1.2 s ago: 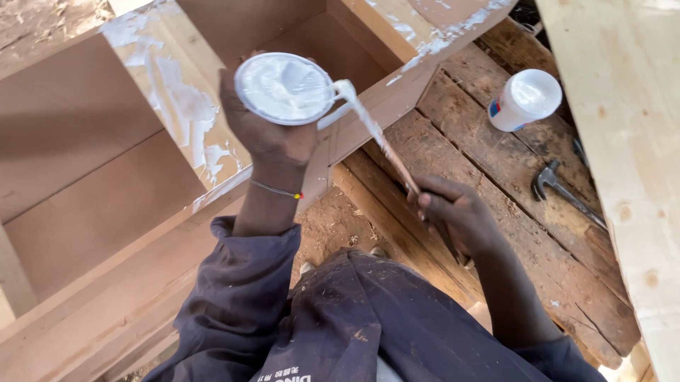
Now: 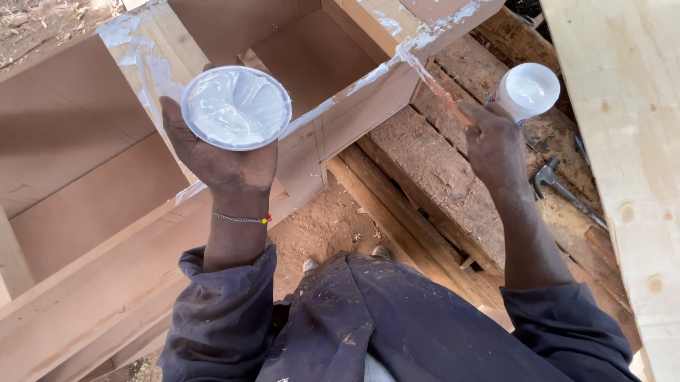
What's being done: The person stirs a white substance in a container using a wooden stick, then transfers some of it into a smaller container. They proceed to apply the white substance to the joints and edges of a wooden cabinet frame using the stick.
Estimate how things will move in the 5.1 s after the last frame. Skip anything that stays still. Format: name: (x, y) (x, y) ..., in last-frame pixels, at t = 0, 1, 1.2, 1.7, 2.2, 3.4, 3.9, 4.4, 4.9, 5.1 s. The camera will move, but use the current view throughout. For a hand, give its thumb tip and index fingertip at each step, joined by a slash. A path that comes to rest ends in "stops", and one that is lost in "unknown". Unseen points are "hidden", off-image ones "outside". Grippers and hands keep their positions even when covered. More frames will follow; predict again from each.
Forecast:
round plastic lid of white glue: (236, 107) (223, 202) (159, 252) outside outside outside outside outside outside outside
wooden stick: (455, 107) (390, 147) (381, 150) (246, 230) (169, 278) (71, 351) (73, 352) (163, 298) outside outside
left hand: (163, 100)/(216, 72) (154, 225)/(196, 175) (81, 284)/(124, 224) outside outside outside outside outside outside outside
right hand: (465, 129)/(461, 103) (421, 160)/(403, 140) (412, 173)/(393, 146) (277, 253)/(265, 232) (214, 295)/(186, 278) outside/(81, 369) outside/(89, 353) (192, 339)/(173, 298) outside outside

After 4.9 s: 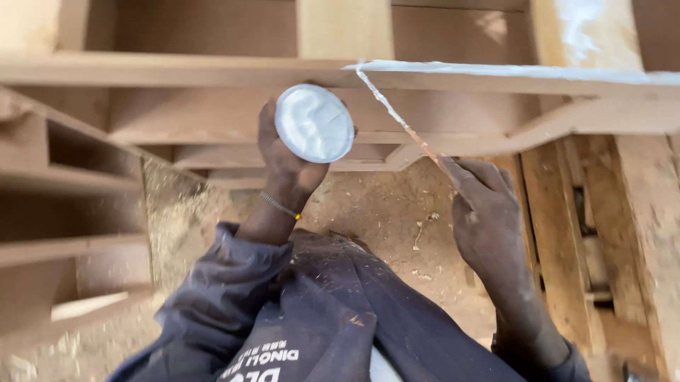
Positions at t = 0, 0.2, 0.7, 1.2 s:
round plastic lid of white glue: (313, 123) (301, 125) (263, 114) (245, 12)
wooden stick: (427, 150) (397, 161) (328, 190) (369, 158)
left hand: (277, 94)/(305, 89) (263, 99)/(295, 90) (214, 76)/(265, 77) outside
right hand: (461, 193)/(438, 158) (427, 196)/(412, 168) (347, 223)/(344, 190) (373, 192)/(371, 163)

